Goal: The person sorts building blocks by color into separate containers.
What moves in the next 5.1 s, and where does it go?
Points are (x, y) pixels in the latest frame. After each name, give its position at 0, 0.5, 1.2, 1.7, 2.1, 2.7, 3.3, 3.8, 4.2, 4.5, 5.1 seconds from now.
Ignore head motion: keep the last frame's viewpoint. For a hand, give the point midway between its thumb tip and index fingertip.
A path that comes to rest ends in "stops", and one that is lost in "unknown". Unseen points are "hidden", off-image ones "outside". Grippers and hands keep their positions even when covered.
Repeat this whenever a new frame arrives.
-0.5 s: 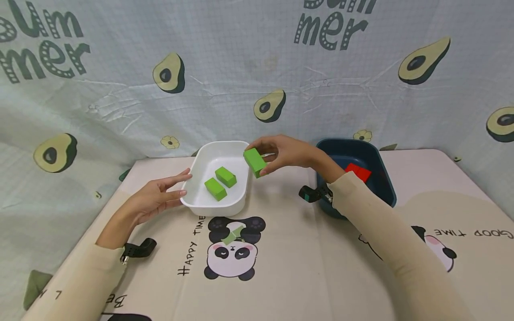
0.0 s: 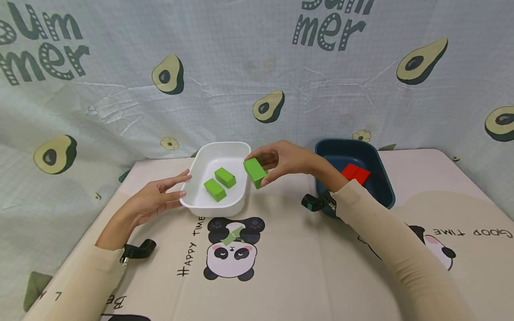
green block: (255, 172) (249, 176) (244, 177) (241, 180) (237, 180) (231, 179) (227, 179) (221, 179) (216, 182) (211, 185) (212, 198)
right hand: (250, 172) (245, 177) (240, 178) (237, 181) (234, 181) (228, 180) (222, 179) (217, 178) (213, 182) (209, 185) (210, 199)

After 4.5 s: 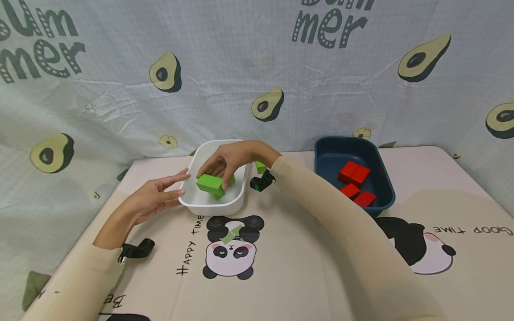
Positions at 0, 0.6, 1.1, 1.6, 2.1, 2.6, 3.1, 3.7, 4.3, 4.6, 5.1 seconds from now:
green block: (210, 185) (210, 197) (214, 200) stops
right hand: (207, 184) (208, 198) (207, 190) (224, 158) (249, 152) (255, 160) (255, 163) (254, 162) (255, 161) (256, 163) (255, 166)

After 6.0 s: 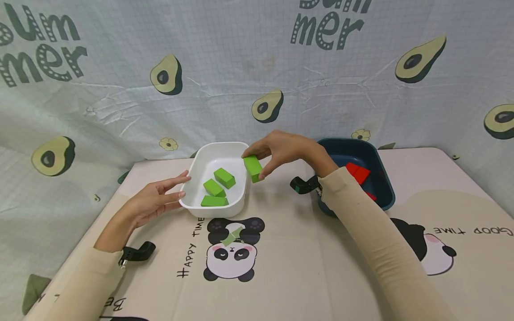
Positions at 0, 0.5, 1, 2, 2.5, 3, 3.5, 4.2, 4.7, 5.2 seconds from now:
green block: (253, 169) (246, 167) (239, 163) (234, 161) (233, 160) (229, 157) (226, 151) (226, 158) stops
right hand: (248, 168) (240, 167) (234, 162) (230, 160) (228, 159) (224, 155) (220, 150) (219, 158) stops

